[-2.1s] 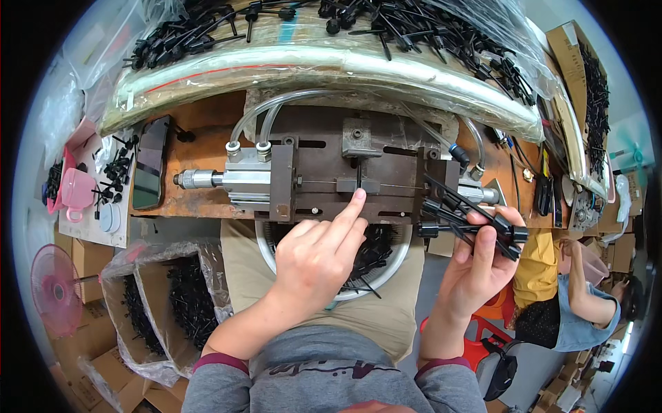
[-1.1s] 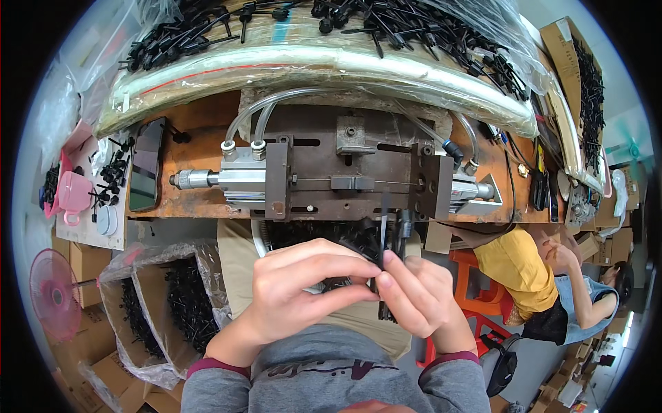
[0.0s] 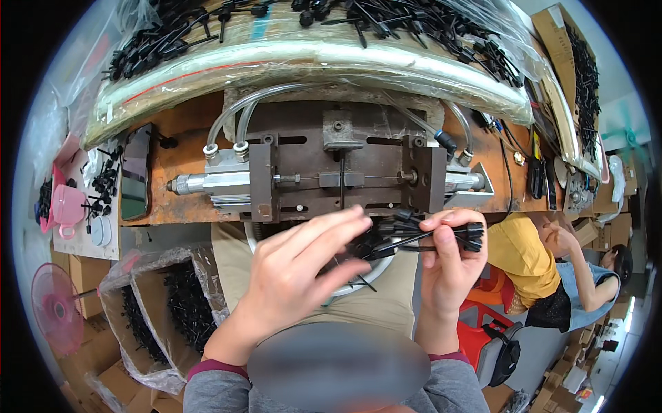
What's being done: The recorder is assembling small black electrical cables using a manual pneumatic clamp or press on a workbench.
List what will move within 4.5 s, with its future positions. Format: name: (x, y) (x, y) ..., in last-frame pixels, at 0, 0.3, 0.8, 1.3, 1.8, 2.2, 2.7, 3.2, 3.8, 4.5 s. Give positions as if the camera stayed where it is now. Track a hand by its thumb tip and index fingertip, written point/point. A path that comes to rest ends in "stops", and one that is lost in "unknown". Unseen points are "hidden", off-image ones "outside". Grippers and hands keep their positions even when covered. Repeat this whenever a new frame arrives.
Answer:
bunch of black plastic stems: (429, 233) (421, 236) (430, 227) (417, 242) (400, 253) (394, 253) (412, 238) (380, 236) (418, 239) (395, 247)
black plastic stem: hidden (383, 269) (343, 169) (343, 183) hidden hidden hidden hidden hidden hidden
black plastic stem: hidden hidden hidden hidden hidden hidden hidden hidden (343, 173) (343, 187)
left hand: (360, 267)/(363, 226) (364, 313)/(368, 282) (347, 235)/(343, 219) (367, 265)/(363, 231) (358, 289)/(365, 262) (353, 286)/(356, 260) (352, 319)/(323, 245) (368, 268)/(374, 253) (342, 240)/(344, 221) (379, 315)/(380, 272)
right hand: (438, 228)/(449, 219) (427, 226)/(425, 210) (449, 221)/(450, 208) (441, 230)/(435, 218) (428, 228)/(415, 222) (427, 223)/(415, 219) (408, 237)/(422, 227) (379, 245)/(384, 233) (402, 247)/(421, 240) (373, 273)/(376, 258)

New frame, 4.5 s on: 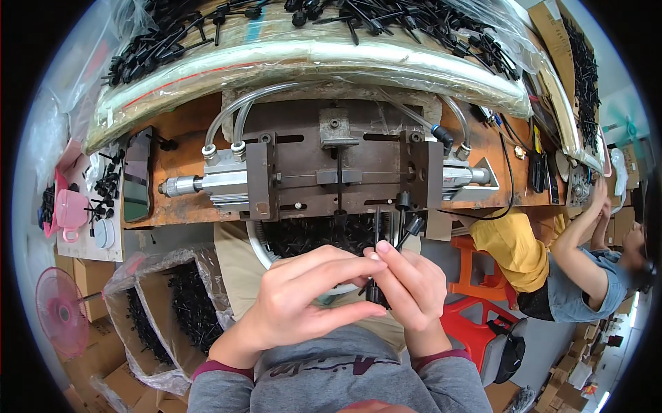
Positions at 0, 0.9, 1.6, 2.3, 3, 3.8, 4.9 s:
bunch of black plastic stems: (393, 243) (429, 242) (425, 249) (443, 232) (421, 256) (452, 236) (339, 163)
black plastic stem: hidden (338, 169) (341, 187) hidden hidden hidden hidden
left hand: (378, 311)/(377, 268) (347, 235)/(343, 218) (370, 301)/(381, 262) (341, 245)/(342, 225) (366, 278)/(371, 243) (348, 231)/(342, 216) (336, 292)/(335, 277)
right hand: (372, 269)/(374, 253) (446, 261)/(446, 249) (442, 240)/(432, 235) (476, 222)/(463, 219) (456, 230)/(434, 247) (500, 270)/(452, 213) (347, 229)/(346, 214)

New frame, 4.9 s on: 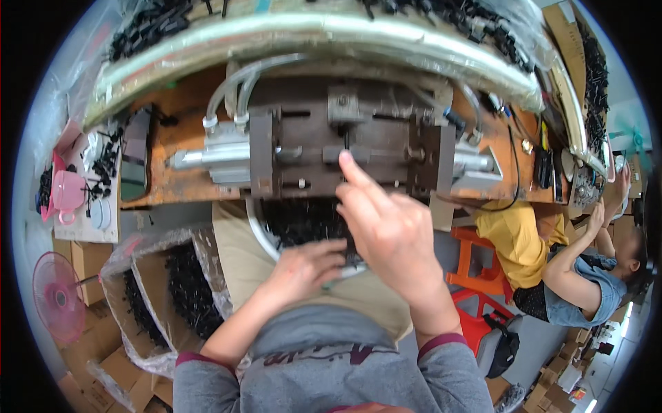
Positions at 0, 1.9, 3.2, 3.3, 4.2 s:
white basket of black parts: (308, 225) (323, 195) (322, 204) (323, 208) (329, 216)
left hand: (335, 276)/(335, 260) (240, 200)/(224, 184) (243, 212)/(227, 191) (244, 213)/(229, 192) (264, 227)/(242, 206)
right hand: (351, 211)/(351, 195) (322, 264)/(323, 248) (326, 264)/(327, 256) (328, 265)/(329, 257) (341, 267)/(337, 257)

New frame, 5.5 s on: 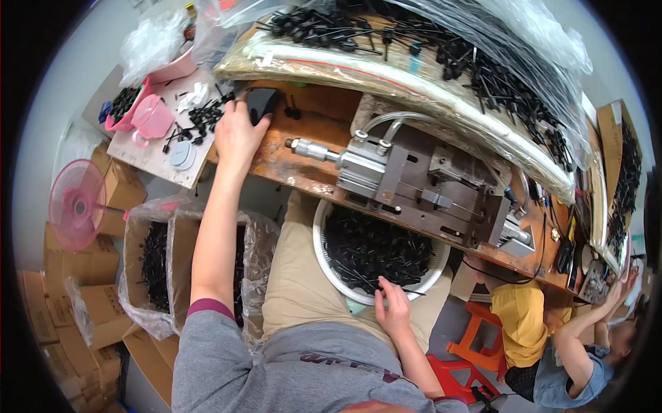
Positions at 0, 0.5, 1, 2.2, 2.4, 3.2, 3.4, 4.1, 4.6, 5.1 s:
black smartphone: (259, 105) (247, 125) (257, 105) (251, 122) stops
left hand: (266, 117)/(243, 96) (277, 186)/(268, 162) (261, 120)/(245, 96) outside/(372, 401) (281, 381)/(339, 407) (356, 387)/(361, 407) (362, 398)/(370, 409) (350, 354)/(364, 380) (346, 387)/(340, 359) (391, 257)/(391, 253)
right hand: (379, 292)/(382, 278) (417, 274)/(423, 267) (384, 287)/(385, 277) (501, 99)/(485, 72) (502, 103)/(477, 75) (473, 86)/(447, 65) (461, 87)/(445, 63) (457, 87)/(438, 67) (456, 86)/(438, 68) (458, 84)/(447, 69)

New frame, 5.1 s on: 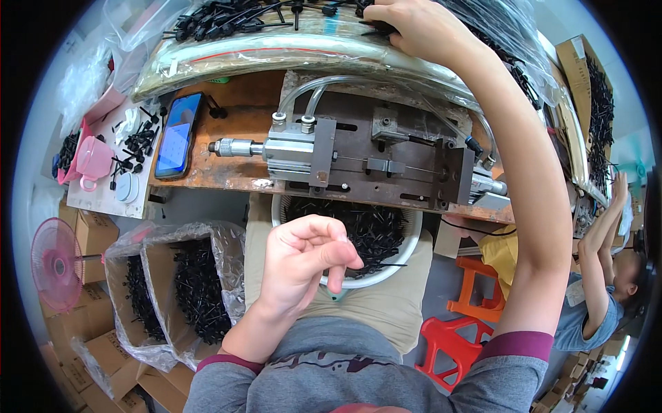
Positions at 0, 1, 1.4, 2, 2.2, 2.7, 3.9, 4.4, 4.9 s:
bunch of black plastic stems: hidden outside (479, 72) (460, 218) (462, 222) (459, 243) (452, 246) (437, 246) (436, 239)
black plastic stem: hidden hidden hidden (389, 174) (386, 161) (385, 159) hidden hidden hidden
black plastic stem: hidden hidden hidden hidden hidden hidden (387, 156) (385, 175) hidden
left hand: (342, 247)/(342, 241) (371, 264)/(343, 228) (361, 205)/(356, 154) (383, 228)/(391, 204) (380, 220)/(384, 203) (376, 216)/(380, 201) (375, 215)/(378, 200) (404, 276)/(424, 250) (371, 223)/(381, 205)
right hand: (391, 35)/(375, 23) outside (460, 65)/(470, 40) (441, 213)/(459, 208) (475, 222)/(480, 214) (489, 222)/(477, 221) (469, 234)/(464, 231) (429, 236)/(430, 234) (437, 238)/(438, 223)

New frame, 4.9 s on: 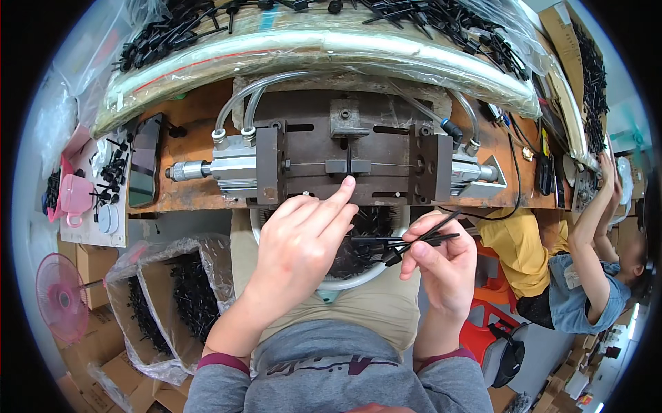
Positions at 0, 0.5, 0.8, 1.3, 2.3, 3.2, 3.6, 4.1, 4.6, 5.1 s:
bunch of black plastic stems: (414, 244) (415, 244) (400, 250) (420, 245) (434, 221) (353, 167) (350, 154) hidden hidden hidden
black plastic stem: (349, 162) (349, 177) hidden hidden hidden hidden hidden hidden hidden hidden
left hand: (343, 229)/(349, 209) (363, 259)/(369, 232) (357, 276)/(379, 254) (343, 223)/(348, 201) (346, 228)/(349, 209) (334, 289)/(337, 271) (345, 304)/(345, 281) (340, 307)/(336, 293) (336, 311)/(332, 300) (338, 308)/(332, 298)
right hand: (415, 243)/(416, 225) (412, 235)/(415, 231) (398, 240)/(400, 233) (422, 243)/(428, 227) (489, 245)/(445, 201) (355, 232)/(355, 214) (356, 221)/(353, 206) (420, 16)/outside (395, 19)/outside (397, 25)/outside

